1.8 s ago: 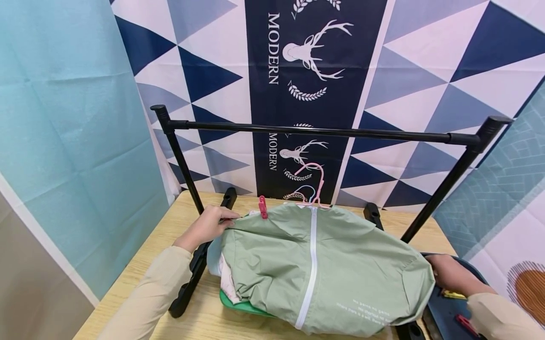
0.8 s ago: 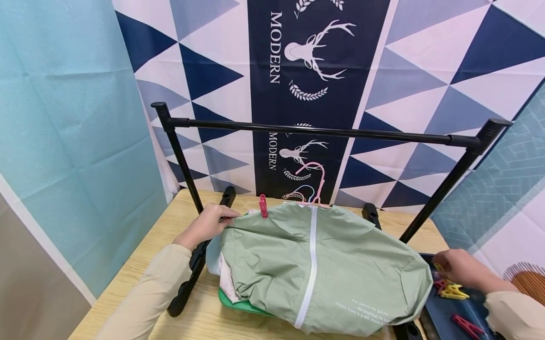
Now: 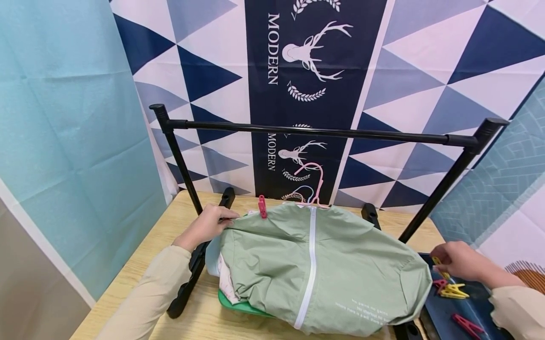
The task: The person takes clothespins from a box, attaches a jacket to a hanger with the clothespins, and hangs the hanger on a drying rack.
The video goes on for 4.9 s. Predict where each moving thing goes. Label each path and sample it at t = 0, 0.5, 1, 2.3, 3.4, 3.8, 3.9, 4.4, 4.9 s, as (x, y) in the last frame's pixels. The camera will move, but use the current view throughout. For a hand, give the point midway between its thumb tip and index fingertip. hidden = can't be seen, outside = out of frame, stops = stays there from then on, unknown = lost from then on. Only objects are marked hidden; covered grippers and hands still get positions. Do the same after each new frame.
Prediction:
yellow clothespin: (439, 264) (436, 263) (428, 258) (401, 227) (384, 214) (382, 212) (382, 212) (375, 215) (371, 222)
right hand: (441, 264) (437, 262) (430, 256) (408, 225) (400, 208) (399, 207) (399, 207) (390, 210) (386, 216)

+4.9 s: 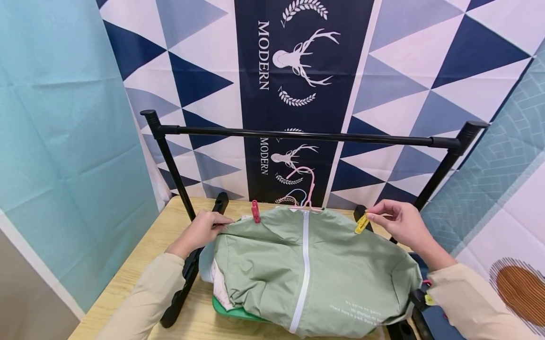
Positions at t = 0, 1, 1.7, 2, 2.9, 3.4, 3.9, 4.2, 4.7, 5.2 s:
yellow clothespin: (362, 224) (363, 225) (363, 225) (370, 225) (391, 224) (392, 225) (392, 225) (390, 224) (393, 223) (395, 224)
green jacket on pink hanger: (312, 272) (311, 272) (311, 272) (314, 271) (326, 268) (327, 268) (327, 269) (324, 269) (322, 266) (321, 265)
pink patterned jacket on blue hanger: (219, 286) (219, 286) (219, 286) (219, 286) (224, 280) (225, 278) (226, 280) (222, 282) (214, 278) (208, 273)
left hand: (239, 226) (239, 226) (234, 218) (226, 223) (225, 255) (231, 260) (232, 264) (229, 267) (214, 269) (199, 266)
right hand: (376, 217) (376, 228) (376, 236) (381, 237) (402, 235) stops

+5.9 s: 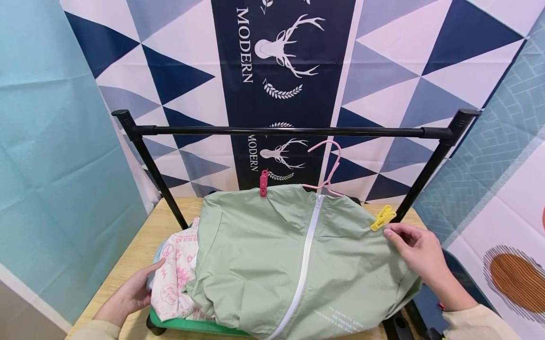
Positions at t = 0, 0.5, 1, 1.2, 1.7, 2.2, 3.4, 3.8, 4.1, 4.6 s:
yellow clothespin: (383, 218) (383, 214) (398, 204) (413, 202) (430, 198) (446, 204) (483, 222) (488, 221) (496, 217) (491, 201)
green jacket on pink hanger: (307, 262) (306, 259) (310, 248) (316, 240) (329, 232) (337, 231) (368, 240) (370, 238) (374, 225) (383, 202)
pink patterned jacket on blue hanger: (177, 277) (251, 272) stops
green plastic basket: (200, 325) (236, 326) stops
left hand: (178, 266) (167, 258) (231, 274) (239, 260) (242, 248) (256, 242) (270, 252) (269, 245) (268, 226) (283, 171)
right hand: (393, 229) (393, 225) (405, 218) (417, 215) (436, 211) (450, 216) (487, 236) (495, 233) (504, 228) (499, 214)

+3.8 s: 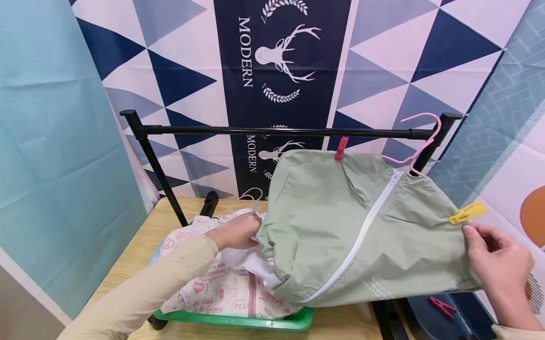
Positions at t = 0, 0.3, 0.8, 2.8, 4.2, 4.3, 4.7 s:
yellow clothespin: (468, 213) (473, 209) (470, 195) (470, 235) (466, 232) stops
green jacket on pink hanger: (362, 231) (366, 219) (373, 198) (387, 226) (386, 233) stops
left hand: (268, 240) (267, 222) (281, 171) (321, 201) (275, 211) (271, 213) (234, 226)
right hand: (475, 227) (483, 222) (478, 209) (481, 247) (488, 249) (485, 249) (444, 239)

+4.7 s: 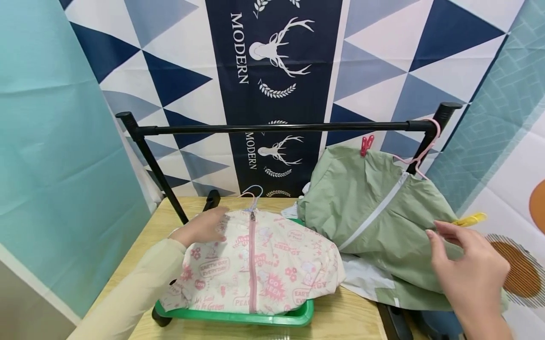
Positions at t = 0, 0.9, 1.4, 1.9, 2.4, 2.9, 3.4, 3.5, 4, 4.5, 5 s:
left hand: (235, 223) (191, 229) (195, 227) (199, 228) (199, 226) (196, 225) (195, 225) (195, 225) (191, 228) (189, 231) (189, 232)
right hand: (444, 230) (345, 232) (325, 232) (323, 233) (323, 232) (326, 236) (317, 228) (317, 228) (318, 228) (322, 233) (331, 234)

